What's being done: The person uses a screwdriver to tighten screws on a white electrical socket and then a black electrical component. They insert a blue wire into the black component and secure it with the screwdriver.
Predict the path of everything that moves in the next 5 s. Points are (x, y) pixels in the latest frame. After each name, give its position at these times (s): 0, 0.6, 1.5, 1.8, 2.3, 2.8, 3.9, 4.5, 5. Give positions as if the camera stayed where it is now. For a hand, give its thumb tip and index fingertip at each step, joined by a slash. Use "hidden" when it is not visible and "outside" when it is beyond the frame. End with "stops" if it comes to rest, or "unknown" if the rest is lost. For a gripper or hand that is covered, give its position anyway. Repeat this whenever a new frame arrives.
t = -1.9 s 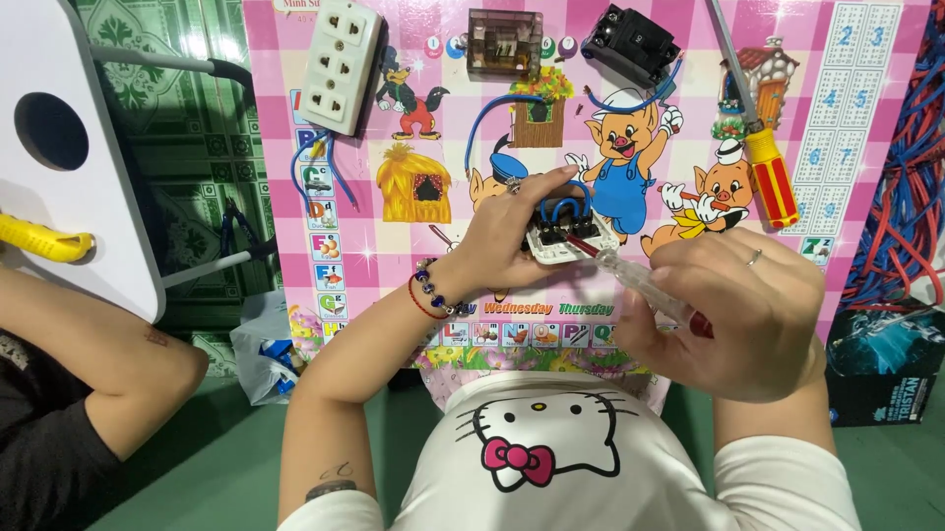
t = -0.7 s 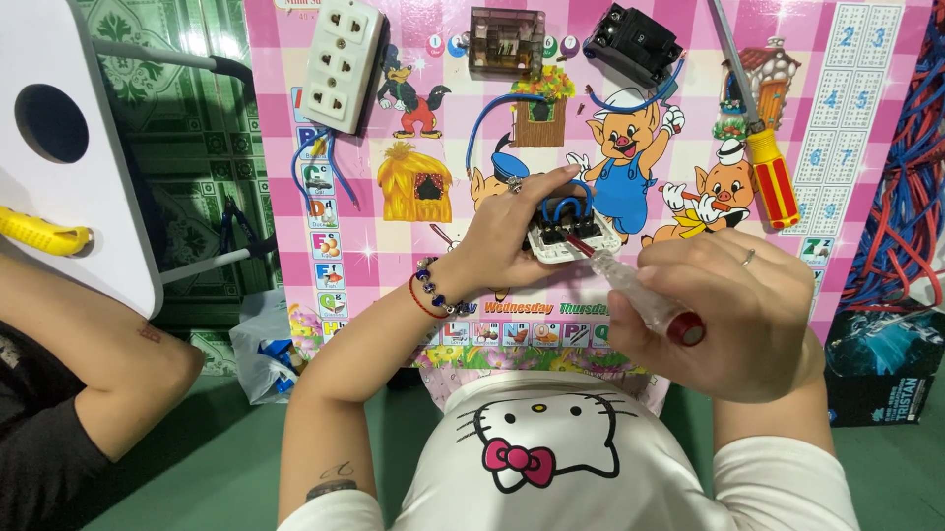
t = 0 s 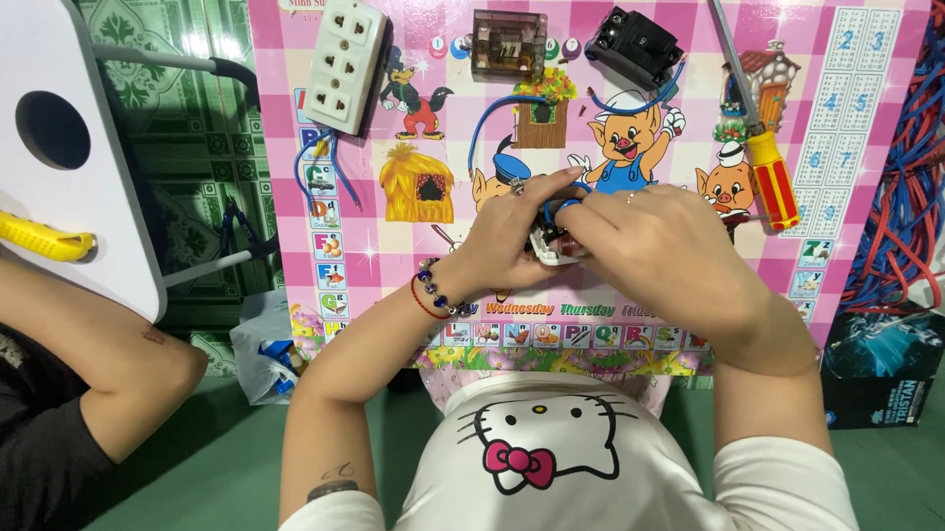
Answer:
clear tester screwdriver with red cap: (576, 249) (586, 248) (593, 243) (647, 108) (663, 70) (646, 286) (609, 287) (604, 285) (578, 292)
white socket with black terminals and blue wires: (555, 239) (554, 240) (557, 240) (575, 234) stops
left hand: (577, 249)/(575, 175) (578, 251)/(576, 174) (580, 252)/(577, 175) (588, 272)/(576, 175) (586, 270)/(576, 174) (582, 265)/(576, 176) (584, 265)/(577, 173) (584, 266)/(576, 173) (577, 253)/(574, 174)
right hand: (582, 232)/(592, 237) (595, 220)/(592, 238) (603, 228)/(576, 229) (640, 98)/(620, 95) (645, 77)/(636, 60) (643, 317)/(655, 279) (595, 306)/(630, 297) (591, 298)/(644, 311) (553, 334)/(560, 303)

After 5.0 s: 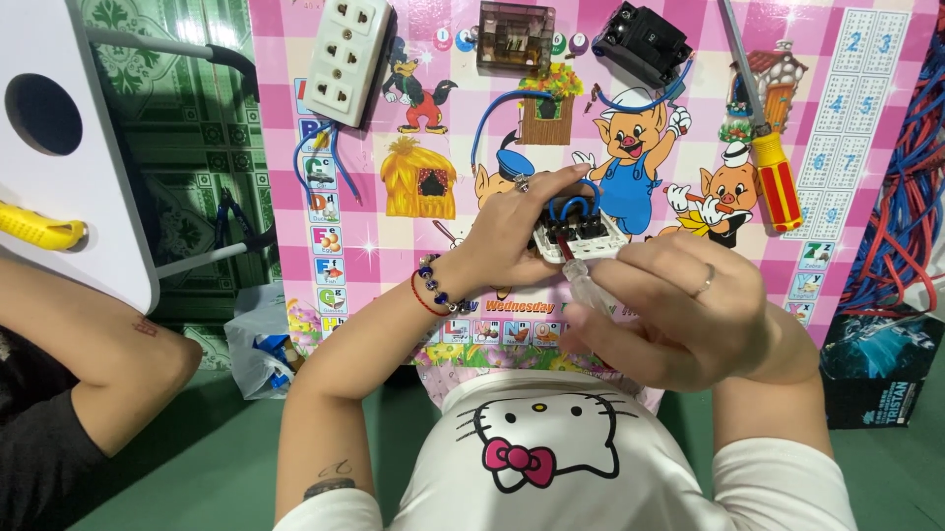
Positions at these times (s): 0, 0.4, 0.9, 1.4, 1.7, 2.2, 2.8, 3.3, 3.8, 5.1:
clear tester screwdriver with red cap: (588, 294) (585, 294) (592, 294) (604, 286) (604, 288) (622, 281) (628, 279) (608, 263) (637, 274) (614, 288)
left hand: (582, 252)/(581, 172) (581, 252)/(581, 172) (579, 253)/(581, 172) (584, 258)/(581, 172) (586, 257)/(582, 171) (588, 264)/(582, 171) (586, 264)/(582, 170) (586, 260)/(582, 171) (590, 270)/(583, 169) (588, 262)/(582, 170)
right hand: (560, 335)/(570, 305) (588, 337)/(589, 280) (600, 325)/(589, 278) (594, 336)/(607, 301) (605, 322)/(624, 314) (626, 301)/(642, 302) (597, 292)/(638, 286) (621, 310)/(609, 280) (646, 301)/(672, 303) (591, 302)/(617, 289)

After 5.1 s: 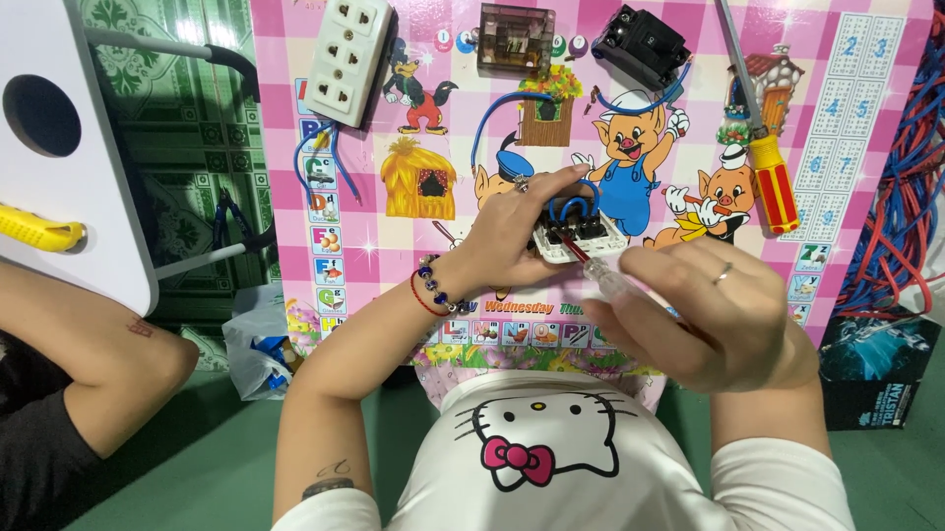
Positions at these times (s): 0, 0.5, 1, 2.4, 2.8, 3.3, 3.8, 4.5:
clear tester screwdriver with red cap: (614, 288) (612, 284) (604, 266) (626, 281) (625, 280) (626, 281) (623, 280) (610, 281)
right hand: (591, 302)/(617, 288) (595, 297)/(632, 308) (592, 282)/(611, 274) (667, 308)/(660, 311) (671, 305)/(658, 315) (672, 303)/(657, 313) (625, 293)/(671, 309) (591, 296)/(619, 288)

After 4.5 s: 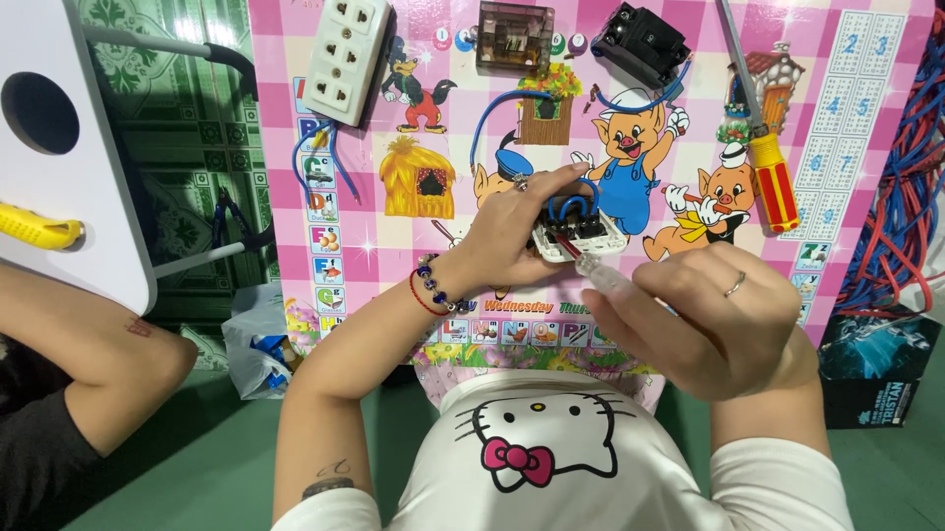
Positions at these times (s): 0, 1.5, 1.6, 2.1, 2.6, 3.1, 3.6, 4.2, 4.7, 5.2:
clear tester screwdriver with red cap: (608, 282) (601, 266) (610, 265) (638, 278) (639, 279) (634, 280) (622, 288) (605, 289) (614, 279) (622, 280)
right hand: (589, 297)/(618, 288) (604, 283)/(633, 291) (615, 287)/(648, 305) (669, 291)/(694, 316) (655, 313)/(671, 303) (646, 324)/(658, 304) (632, 318)/(640, 301) (606, 328)/(612, 305) (591, 291)/(605, 275) (572, 277)/(590, 268)

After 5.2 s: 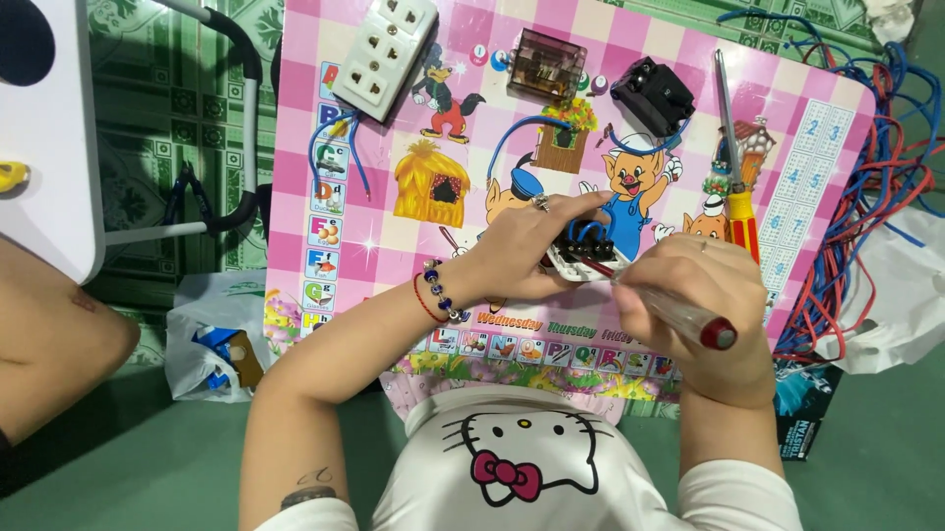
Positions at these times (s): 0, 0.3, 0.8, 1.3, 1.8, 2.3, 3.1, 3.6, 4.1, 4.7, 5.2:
clear tester screwdriver with red cap: (659, 299) (649, 293) (652, 284) (646, 287) (649, 273) (652, 281) (651, 297) (650, 291) (667, 295) (658, 290) (650, 293)
right hand: (614, 292)/(624, 286) (599, 274)/(615, 277) (603, 268)/(648, 255) (616, 297)/(675, 262) (603, 277)/(688, 284) (604, 280)/(656, 296) (602, 304)/(606, 300) (610, 296)/(693, 294) (651, 296)/(722, 309) (641, 299)/(705, 309) (644, 319)/(676, 307)

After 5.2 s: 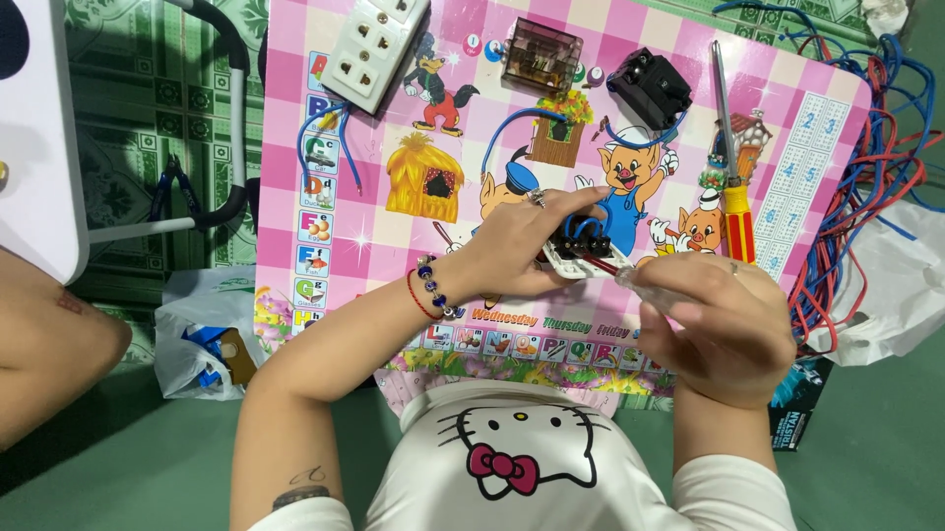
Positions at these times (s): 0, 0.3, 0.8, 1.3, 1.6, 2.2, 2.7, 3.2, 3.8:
clear tester screwdriver with red cap: (650, 291) (638, 286) (656, 290) (662, 293) (660, 291) (655, 293) (648, 295) (625, 286) (663, 285)
right hand: (643, 317)/(677, 305) (642, 324)/(666, 311) (625, 298)/(703, 322) (639, 291)/(705, 306) (639, 293)/(696, 306) (635, 297)/(683, 302) (622, 301)/(665, 311) (625, 299)/(622, 283) (643, 287)/(712, 298)

